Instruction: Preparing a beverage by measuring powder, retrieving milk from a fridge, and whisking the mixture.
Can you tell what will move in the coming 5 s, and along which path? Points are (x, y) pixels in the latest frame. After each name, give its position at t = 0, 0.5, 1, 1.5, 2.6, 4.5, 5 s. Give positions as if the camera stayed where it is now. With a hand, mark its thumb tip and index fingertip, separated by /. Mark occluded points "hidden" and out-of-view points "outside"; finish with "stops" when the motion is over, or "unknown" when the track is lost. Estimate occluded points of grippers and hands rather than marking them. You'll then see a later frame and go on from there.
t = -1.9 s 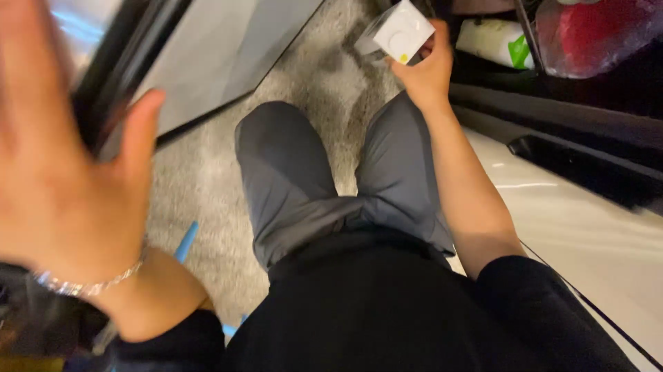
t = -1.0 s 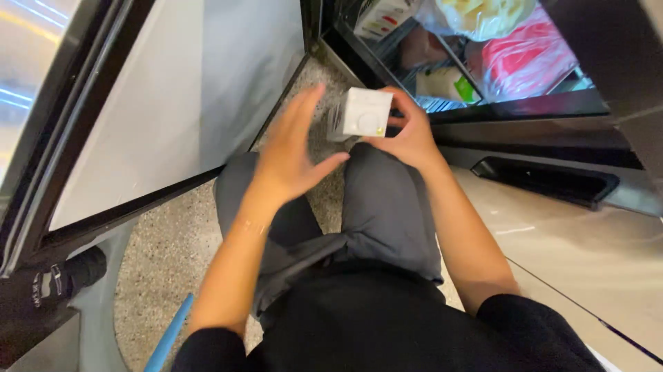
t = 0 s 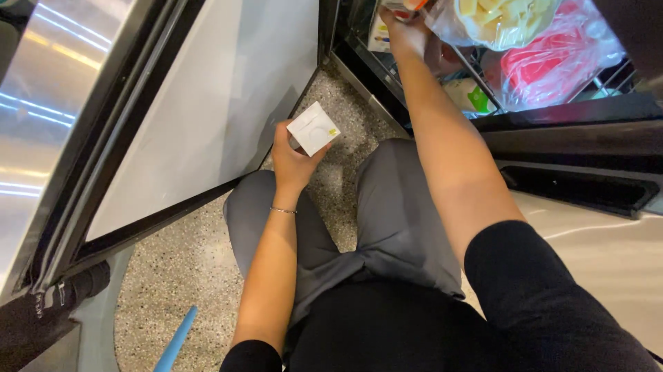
white milk carton: (312, 130) (317, 122) (303, 124) (296, 120) (372, 116) hidden hidden
carton with orange top: (388, 23) (378, 7) outside (658, 324) stops
steel fridge door with black handle: (590, 238) (590, 238) (590, 238) (590, 238) (590, 238) (568, 362) (549, 365)
left hand: (329, 144)/(300, 126) (335, 137)/(304, 116) (320, 135)/(289, 112) (317, 133)/(286, 115) (393, 121)/(361, 94) unknown
right hand: (384, 10)/(400, 15) (384, 3)/outside outside (362, 22)/(371, 13) (425, 340)/(419, 291) (434, 233)/(453, 231) (405, 261)/(432, 252)

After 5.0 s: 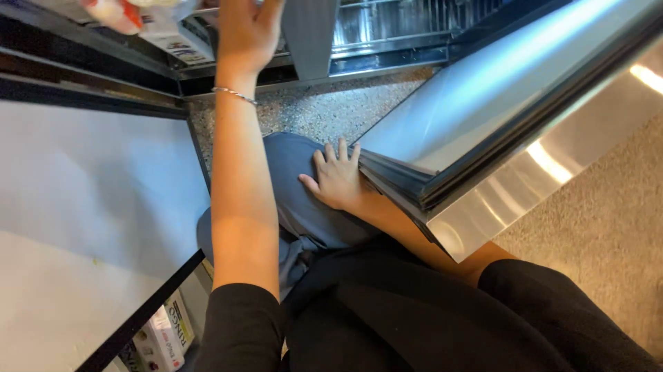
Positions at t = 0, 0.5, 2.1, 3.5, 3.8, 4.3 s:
steel fridge door with white lining: (93, 222) (93, 222) (93, 222) (93, 222) (126, 125) (135, 99)
steel fridge door with black handle: (518, 129) (504, 167) (508, 172) stops
large steel pitcher with hinged lid: hidden hidden hidden hidden (395, 126) (464, 187)
left hand: outside/(272, 4) (257, 34)/(243, 39) (255, 77)/(235, 74) (285, 99)/(240, 66) (294, 213)/(255, 176) (299, 215)/(283, 163)
right hand: (301, 176)/(319, 152) (306, 215)/(320, 184) (291, 101)/(292, 86) (415, 104)/(406, 104) (423, 125)/(424, 138) (557, 222)/(529, 231)

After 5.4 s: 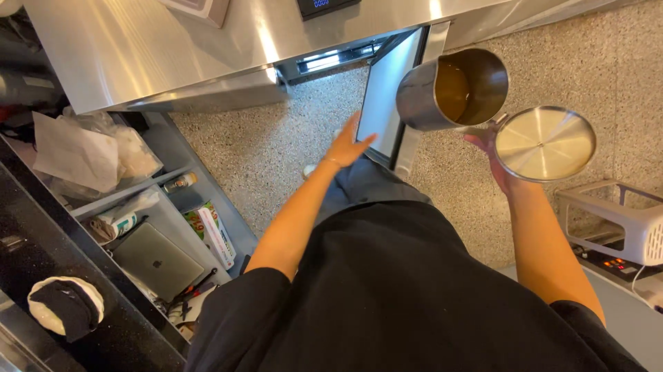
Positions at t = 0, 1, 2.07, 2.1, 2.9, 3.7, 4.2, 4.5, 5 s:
steel fridge door with black handle: (402, 93) hidden hidden hidden hidden outside hidden hidden hidden
large steel pitcher with hinged lid: (456, 91) outside outside outside outside hidden hidden hidden hidden
small steel measuring cup: outside outside outside outside outside (328, 25) (197, 174) (167, 206) (140, 257)
left hand: (374, 137)/(355, 111) (339, 103)/(333, 96) (389, 61)/(369, 31) (388, 60)/(368, 31) (373, 87)/(353, 68) (281, 147)/(268, 129) (190, 257)/(162, 252) (136, 306)/(98, 310) (129, 305)/(82, 326)
right hand: (496, 143)/(497, 127) outside outside outside outside (353, 39)/(358, 46) (222, 169)/(230, 170) (193, 202)/(200, 202) (146, 251)/(145, 246)

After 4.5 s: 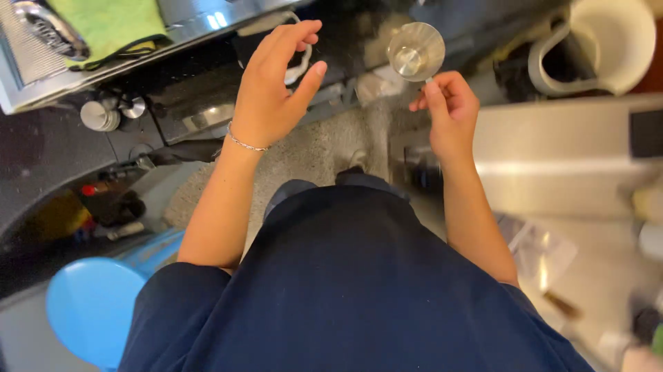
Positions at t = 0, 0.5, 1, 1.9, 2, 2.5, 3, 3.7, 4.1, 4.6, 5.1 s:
small steel measuring cup: (416, 52) (330, 24) outside outside outside outside outside (492, 31) (651, 174) outside outside
left hand: (321, 66)/(317, 24) (318, 54)/(294, 9) (327, 19)/outside (342, 10)/outside (344, 5)/outside (353, 14)/outside (355, 35)/outside (413, 140)/(424, 134) (544, 176)/(552, 178) outside outside
right hand: (430, 84)/(427, 90) (340, 30)/(347, 28) outside/(352, 8) (350, 6)/outside (351, 9)/outside (355, 17)/outside outside (510, 67)/(502, 72) (648, 212)/(641, 212) outside outside

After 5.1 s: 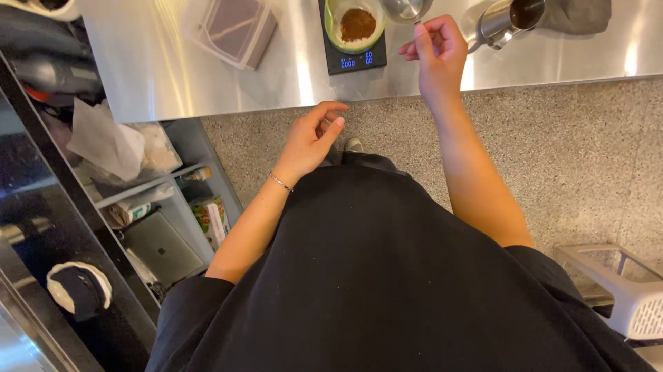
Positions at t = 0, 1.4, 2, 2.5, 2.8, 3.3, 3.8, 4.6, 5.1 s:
small steel measuring cup: (406, 8) (402, 3) (413, 4) (425, 8) (451, 11) (402, 21) (342, 29) (363, 24) hidden
clear plastic powder container: (232, 29) (232, 29) (232, 29) (232, 29) (223, 6) (67, 2) stops
translucent squeeze bottle: outside outside outside outside outside outside outside outside (326, 31)
left hand: (342, 123)/(345, 109) (310, 93)/(315, 82) (315, 92)/(320, 83) (318, 89)/(317, 72) (294, 53)/(269, 25) (280, 39)/(274, 20) outside outside (269, 33)/outside
right hand: (420, 27)/(421, 34) (413, 33)/(418, 42) (422, 38)/(425, 45) (432, 41)/(432, 48) (455, 44)/(447, 49) (407, 54)/(404, 53) (346, 18)/(348, 20) (275, 10)/outside (292, 61)/outside

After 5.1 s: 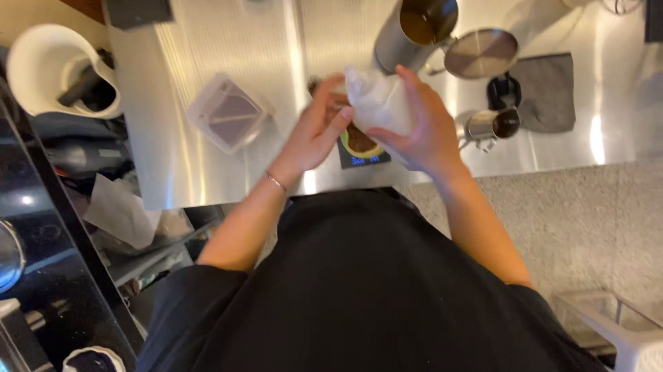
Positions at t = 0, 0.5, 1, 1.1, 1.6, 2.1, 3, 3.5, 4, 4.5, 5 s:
translucent squeeze bottle: (383, 109) (429, 124) (447, 103) (444, 102) (445, 106) (431, 117) (383, 103) (269, 50) hidden hidden hidden
bamboo whisk: (315, 86) (315, 86) (315, 86) (315, 86) (315, 86) (315, 86) (315, 86) (315, 86) (319, 87) (348, 64) (393, 94)
left hand: (354, 112)/(347, 76) (351, 124)/(337, 110) (349, 127)/(340, 113) (349, 128)/(339, 116) (348, 127)/(345, 115) (343, 113)/(349, 97) (335, 106)/(325, 60) (281, 56)/(242, 22) unknown
right hand: (367, 132)/(404, 67) (399, 144)/(398, 93) (400, 139)/(394, 100) (401, 137)/(398, 101) (404, 136)/(397, 100) (399, 137)/(395, 96) (376, 121)/(377, 60) (289, 59)/(293, 15) (318, 101)/(312, 70) (354, 73)/(358, 64) (392, 115)/(393, 98)

